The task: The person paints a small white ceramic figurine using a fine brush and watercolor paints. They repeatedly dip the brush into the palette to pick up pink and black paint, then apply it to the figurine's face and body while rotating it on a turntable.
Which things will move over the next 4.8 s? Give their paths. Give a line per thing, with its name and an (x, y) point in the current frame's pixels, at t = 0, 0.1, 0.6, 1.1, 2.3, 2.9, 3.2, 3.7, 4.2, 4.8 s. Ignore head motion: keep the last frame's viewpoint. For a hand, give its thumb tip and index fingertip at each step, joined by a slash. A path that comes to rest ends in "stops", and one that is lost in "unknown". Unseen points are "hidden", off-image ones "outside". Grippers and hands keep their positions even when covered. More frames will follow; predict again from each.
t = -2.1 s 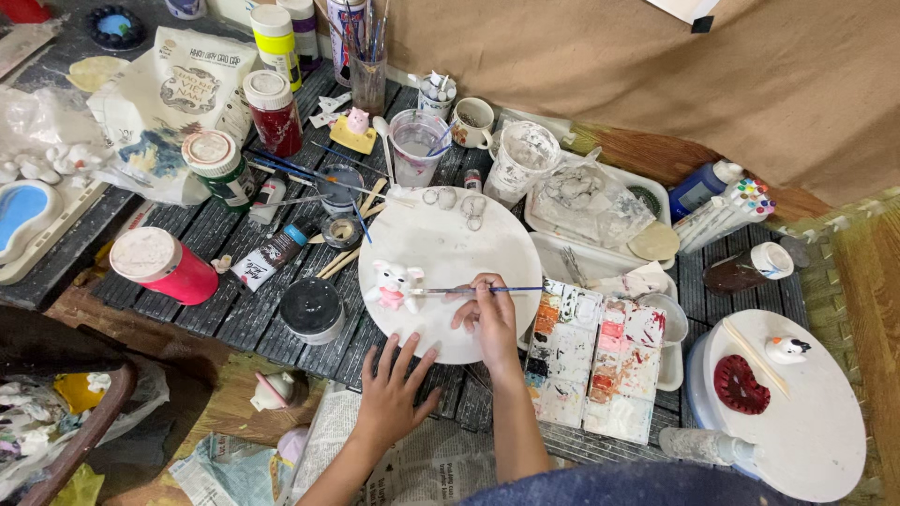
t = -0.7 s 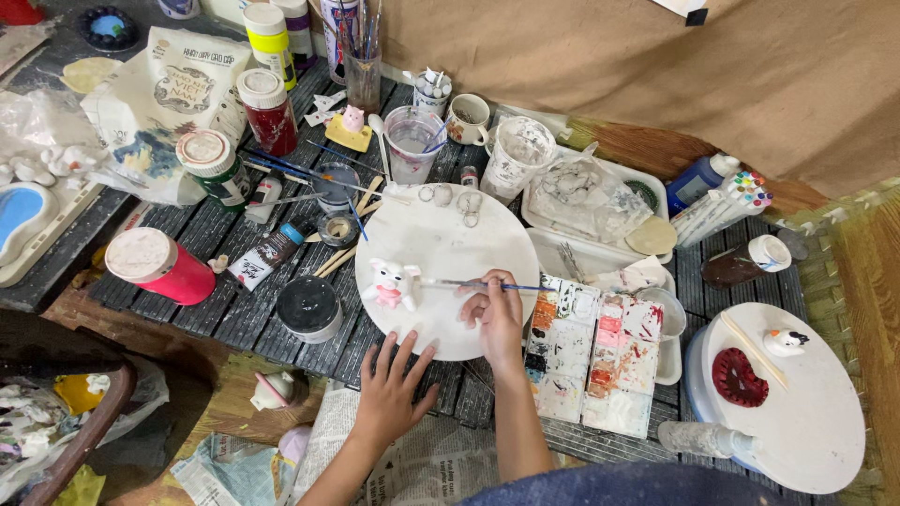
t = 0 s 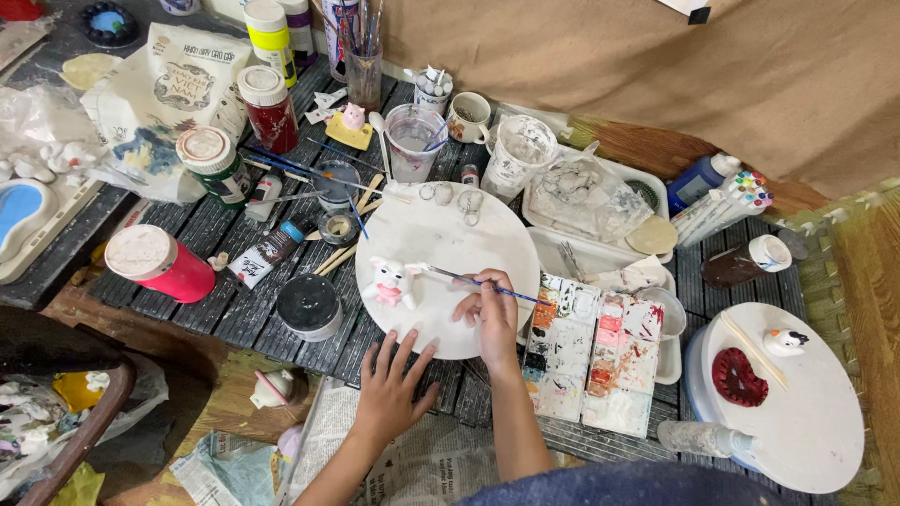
blue-handled fine paintbrush: (488, 285) (489, 287) (497, 292) (507, 306) (520, 381) (516, 395) (496, 397) (485, 399) (493, 411) (522, 403)
white and pink ceramic figurine: (391, 282) (391, 282) (391, 282) (401, 294) (438, 324) (459, 326) (459, 326) (459, 326) (466, 325) (491, 318)
left hand: (434, 385)/(431, 344) (435, 385)/(430, 344) (435, 385)/(431, 345) (457, 415)/(448, 357) (446, 413)/(449, 389) (442, 394)/(428, 352) (439, 390)/(428, 354) (439, 389)/(429, 355) (444, 394)/(437, 356) (462, 404)/(452, 364)
right hand: (488, 283)/(478, 282) (490, 283)/(481, 282) (498, 286)/(489, 286) (508, 302)/(500, 299) (519, 377)/(515, 373) (510, 386)/(501, 382) (485, 381)/(482, 378) (473, 382)/(471, 378) (485, 394)/(482, 392) (514, 385)/(508, 382)

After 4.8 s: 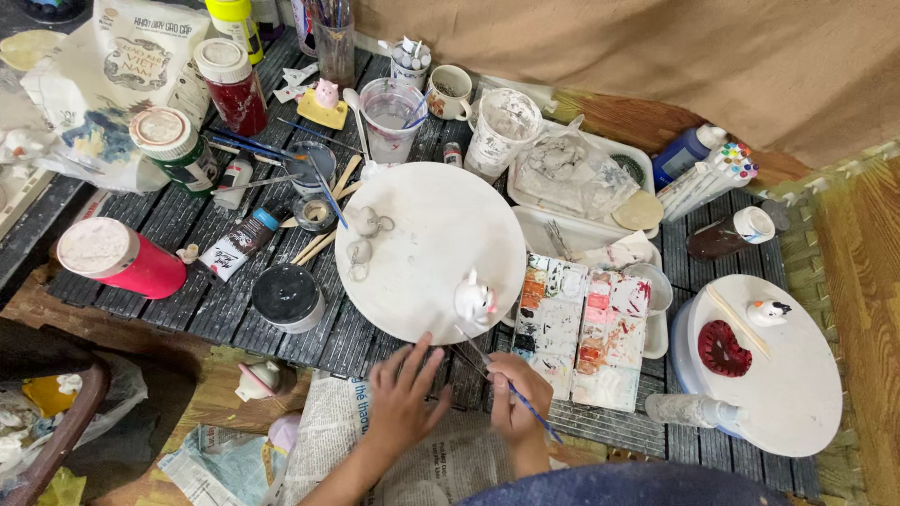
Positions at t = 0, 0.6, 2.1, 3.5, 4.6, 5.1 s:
blue-handled fine paintbrush: (509, 385) (538, 381) (521, 371) (529, 386) (538, 378) (545, 390)
left hand: (449, 388)/(437, 349) (443, 377)/(441, 340) (442, 378)/(443, 343) (442, 377)/(445, 342) (441, 376)/(443, 342) (422, 374)/(425, 339)
right hand: (500, 368)/(494, 365) (528, 365)/(517, 355) (501, 354)/(506, 352) (513, 369)/(520, 373) (520, 358)/(526, 365) (526, 375)/(532, 377)

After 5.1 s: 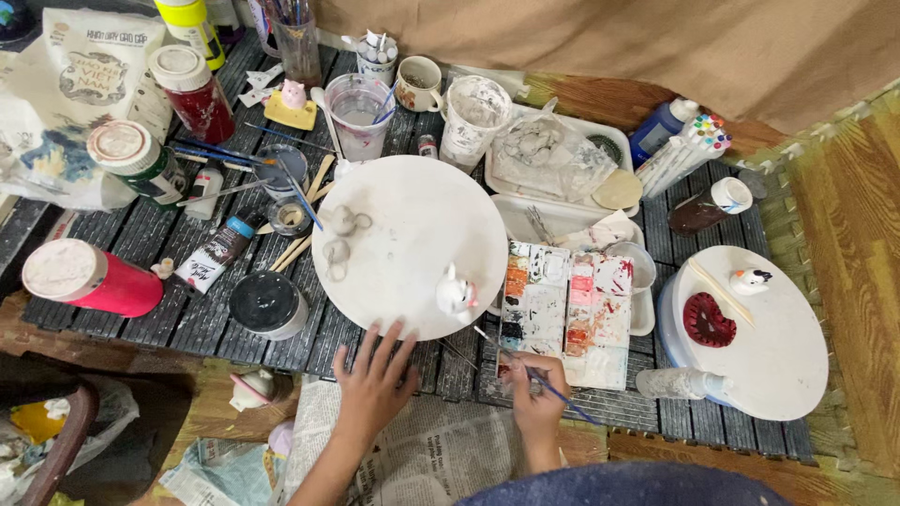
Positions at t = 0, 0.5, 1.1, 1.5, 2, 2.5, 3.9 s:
blue-handled fine paintbrush: (534, 375) (508, 361) (500, 368) (515, 365) (514, 359) (493, 369) (481, 382)
white and pink ceramic figurine: (457, 294) (440, 304) stops
left hand: (412, 368)/(412, 334) (392, 362)/(385, 326) stops
right hand: (516, 362)/(521, 364) (491, 347)/(494, 350) (480, 356)/(486, 355) (494, 355)/(500, 355) (492, 345)/(495, 347) (466, 342)/(473, 345) (478, 381)/(479, 374)

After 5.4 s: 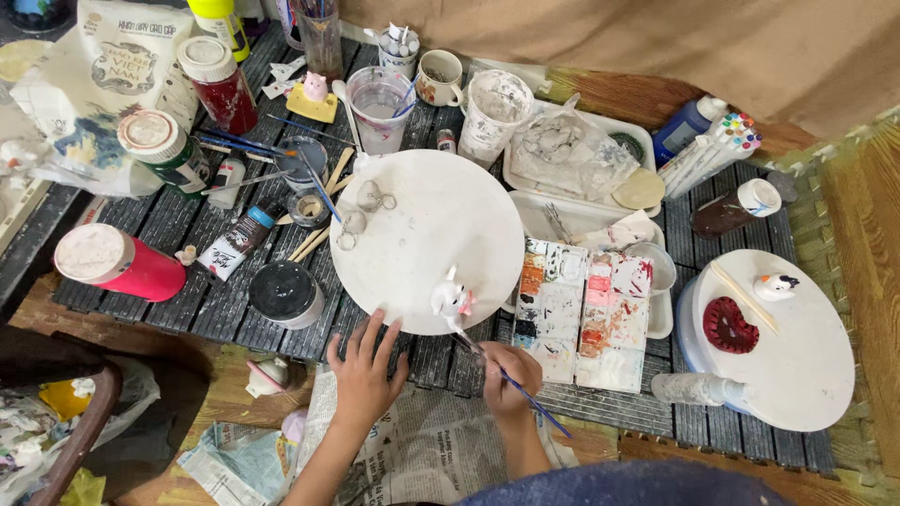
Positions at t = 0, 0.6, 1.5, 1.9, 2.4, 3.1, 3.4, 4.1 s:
blue-handled fine paintbrush: (512, 381) (506, 389) (501, 385) (489, 400) (497, 411) (537, 399) (536, 401) (503, 382)
white and pink ceramic figurine: (451, 301) (451, 301) (451, 301) (451, 301) (451, 301) (446, 303) (443, 301) (403, 295)
left hand: (402, 355)/(396, 322) (400, 356)/(395, 324) (401, 358)/(396, 324) (402, 357)/(396, 323) (404, 358)/(397, 322) (453, 336)/(418, 281) (456, 315)/(436, 276) (416, 327)/(391, 302)
right hand: (490, 356)/(488, 348) (487, 356)/(482, 350) (490, 359)/(482, 353) (480, 373)/(474, 366) (481, 384)/(472, 380) (534, 371)/(519, 360) (531, 373)/(514, 361) (491, 354)/(486, 344)

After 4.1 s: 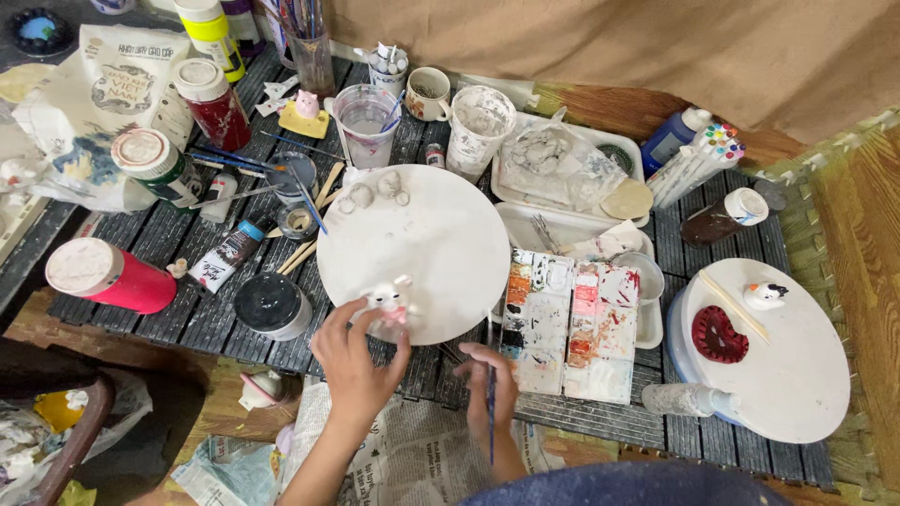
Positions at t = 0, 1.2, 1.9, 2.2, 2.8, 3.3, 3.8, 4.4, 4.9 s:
blue-handled fine paintbrush: (491, 389) (435, 293) (442, 315) (436, 347) (462, 361) (490, 363) (509, 364) (515, 355) (514, 353)
white and pink ceramic figurine: (390, 304) (377, 297) (384, 310) (383, 323) (390, 323) (400, 324) (419, 326) stops
left hand: (401, 335)/(376, 310) (377, 359)/(359, 342) (384, 348)/(351, 327) (364, 347)/(357, 333) (382, 348)/(359, 333) (387, 356)/(375, 336) (395, 359)/(387, 336) stops
right hand: (478, 362)/(473, 352) (406, 277)/(410, 267) (410, 302)/(420, 295) (406, 328)/(423, 323) (445, 317)/(453, 310) (463, 350)/(463, 348) (494, 352)/(490, 350) (501, 342)/(493, 342) (506, 344)/(497, 343)

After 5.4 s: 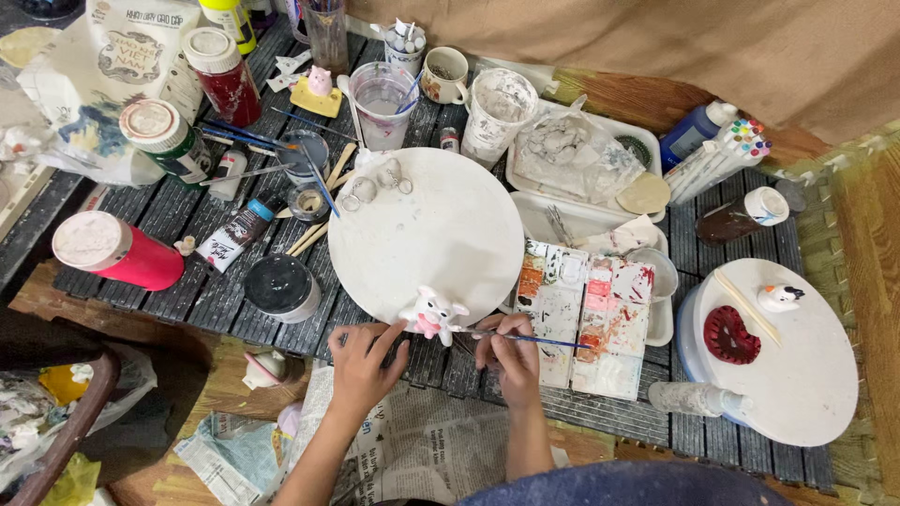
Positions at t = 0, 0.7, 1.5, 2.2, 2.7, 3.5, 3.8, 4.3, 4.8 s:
blue-handled fine paintbrush: (519, 337) (514, 321) (516, 327) (515, 309) (512, 315) (515, 321) (546, 335) (525, 339) (524, 333)
left hand: (403, 343)/(401, 323) (404, 341)/(401, 322) (404, 343)/(401, 323) (403, 343)/(401, 323) (403, 343)/(399, 322) (403, 345)/(399, 322) (398, 349)/(389, 325) (418, 335)/(430, 304) (422, 335)/(428, 298)
right hand: (498, 337)/(501, 333) (504, 321)/(502, 321) (504, 323)/(497, 323) (511, 303)/(495, 312) (508, 310)/(496, 316) (507, 316)/(492, 317) (539, 328)/(526, 333) (518, 332)/(507, 338) (519, 327)/(507, 332)

